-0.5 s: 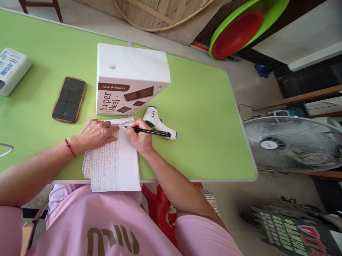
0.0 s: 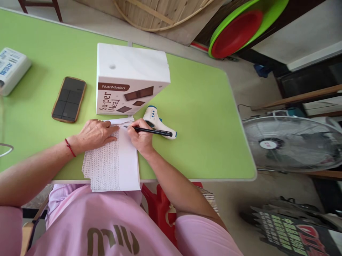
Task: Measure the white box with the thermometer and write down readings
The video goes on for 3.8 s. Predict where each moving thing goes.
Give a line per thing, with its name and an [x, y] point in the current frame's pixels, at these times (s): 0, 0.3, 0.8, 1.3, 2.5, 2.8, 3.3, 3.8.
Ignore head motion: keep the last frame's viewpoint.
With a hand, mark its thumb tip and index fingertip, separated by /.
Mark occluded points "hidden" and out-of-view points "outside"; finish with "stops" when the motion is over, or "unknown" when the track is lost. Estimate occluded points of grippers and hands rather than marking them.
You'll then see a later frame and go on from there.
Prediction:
black pen: [149, 131] [148, 131] [137, 141] [116, 143] stops
white and blue infrared thermometer: [158, 122] [158, 122] [158, 122] [158, 122] [135, 124] stops
left hand: [113, 138]/[114, 130] [114, 138]/[114, 129] [114, 136]/[113, 129] [110, 108]/[92, 82] [112, 107]/[106, 95] [110, 110]/[106, 97] [109, 110]/[105, 103] [109, 110]/[106, 102]
right hand: [129, 126]/[131, 130] [128, 127]/[131, 130] [135, 127]/[133, 126] [137, 132]/[131, 123] [124, 132]/[126, 131] [122, 134]/[125, 133] stops

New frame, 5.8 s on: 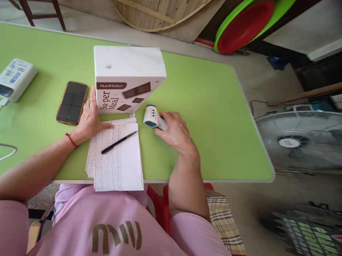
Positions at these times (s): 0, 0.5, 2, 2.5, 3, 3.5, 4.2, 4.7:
black pen: [119, 142] [117, 140] [147, 130] [147, 130] [147, 129] [149, 129] stops
right hand: [153, 128]/[156, 115] [131, 132]/[124, 132] [127, 127]/[128, 129] [127, 127]/[129, 129] [128, 127]/[130, 129] [129, 126]/[131, 128] [131, 125]/[133, 128] [132, 125]/[133, 129]

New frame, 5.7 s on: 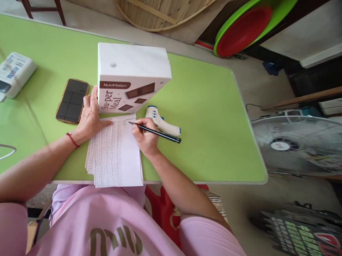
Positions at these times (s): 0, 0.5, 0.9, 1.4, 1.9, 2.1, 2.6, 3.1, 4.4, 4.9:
black pen: [155, 132] [118, 143] [113, 139] stops
white and blue infrared thermometer: [161, 122] [161, 122] [161, 122] [162, 111] [138, 123] [137, 124] [135, 126] [135, 126] [136, 126] [150, 121]
left hand: [116, 124]/[100, 90] [106, 111]/[97, 86] [108, 106]/[96, 82] [106, 103]/[101, 89] [106, 104]/[105, 93] [107, 105]/[106, 95] [107, 106]/[108, 99] [107, 107]/[106, 103] [107, 108]/[104, 90] [105, 109]/[102, 88]
right hand: [134, 125]/[135, 125] [129, 131]/[123, 132] [137, 130]/[134, 127] [154, 122]/[161, 115] [126, 133]/[127, 130] [122, 134]/[127, 132] [121, 134]/[130, 137] [121, 133]/[127, 135] [124, 133]/[129, 132] [149, 131]/[148, 119]

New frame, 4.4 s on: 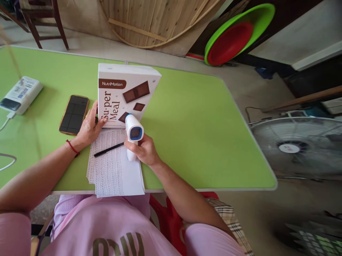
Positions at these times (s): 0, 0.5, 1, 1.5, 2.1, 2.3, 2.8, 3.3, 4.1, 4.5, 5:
black pen: [111, 149] [111, 149] [111, 149] [111, 147] [152, 137] [146, 138] [145, 140] [143, 140] [145, 140] stops
white and blue infrared thermometer: [134, 135] [149, 130] [152, 129] [157, 132] stops
left hand: [107, 120]/[104, 104] [105, 120]/[102, 102] [106, 132]/[100, 105] [106, 131]/[99, 105] [109, 132]/[99, 104] [113, 135]/[99, 106] [111, 138]/[99, 106] stops
right hand: [123, 142]/[129, 141] [149, 139]/[148, 128] [151, 137]/[152, 125] [124, 143]/[120, 144] [131, 133]/[135, 133] [127, 136]/[132, 135] [129, 136]/[131, 140] stops

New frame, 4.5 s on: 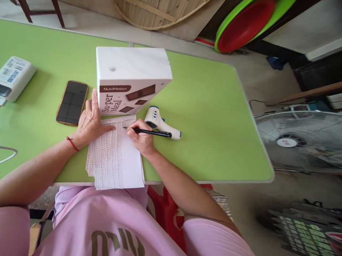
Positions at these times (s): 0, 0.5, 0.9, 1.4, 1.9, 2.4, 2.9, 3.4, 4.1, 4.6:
black pen: [148, 132] [150, 131] [149, 131] [152, 131] [151, 131] [151, 131] [150, 131] [155, 136] [114, 147] [114, 147]
white and blue infrared thermometer: [161, 124] [161, 124] [161, 124] [161, 124] [161, 124] [161, 124] [161, 124] [161, 124] [161, 124] [163, 110]
left hand: [112, 129]/[99, 95] [111, 129]/[99, 96] [111, 129]/[100, 95] [111, 129]/[101, 95] [111, 129]/[101, 96] [112, 129]/[100, 95] [112, 130]/[99, 96] [111, 129]/[99, 96] [107, 112]/[98, 88] [106, 107]/[96, 86]
right hand: [128, 128]/[131, 132] [129, 127]/[132, 131] [129, 128]/[132, 132] [131, 127]/[134, 131] [131, 127]/[133, 131] [130, 127]/[133, 131] [131, 127]/[134, 131] [134, 126]/[134, 127] [137, 133]/[130, 129] [152, 121]/[158, 118]

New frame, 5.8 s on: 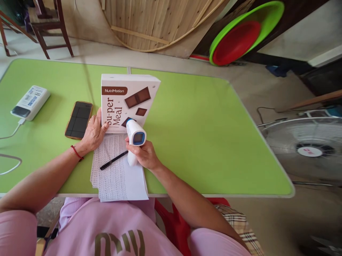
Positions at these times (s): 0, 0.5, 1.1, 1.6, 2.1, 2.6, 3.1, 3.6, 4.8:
black pen: [115, 159] [115, 159] [115, 159] [115, 159] [115, 159] [117, 160] [160, 141] [144, 148] [142, 148]
white and blue infrared thermometer: [135, 139] [135, 140] [135, 139] [150, 138] [153, 133] [159, 137] stops
left hand: [108, 124]/[105, 108] [108, 124]/[106, 111] [109, 125]/[107, 111] [109, 126]/[102, 106] [108, 125]/[107, 109] [118, 137]/[102, 106] [119, 142]/[102, 106] stops
right hand: [126, 146]/[126, 146] [126, 146]/[126, 146] [127, 146]/[129, 147] [149, 147]/[145, 135] [153, 141]/[152, 130] [132, 149]/[128, 146] [139, 139]/[141, 140] [131, 141]/[135, 146] [131, 141]/[135, 146]

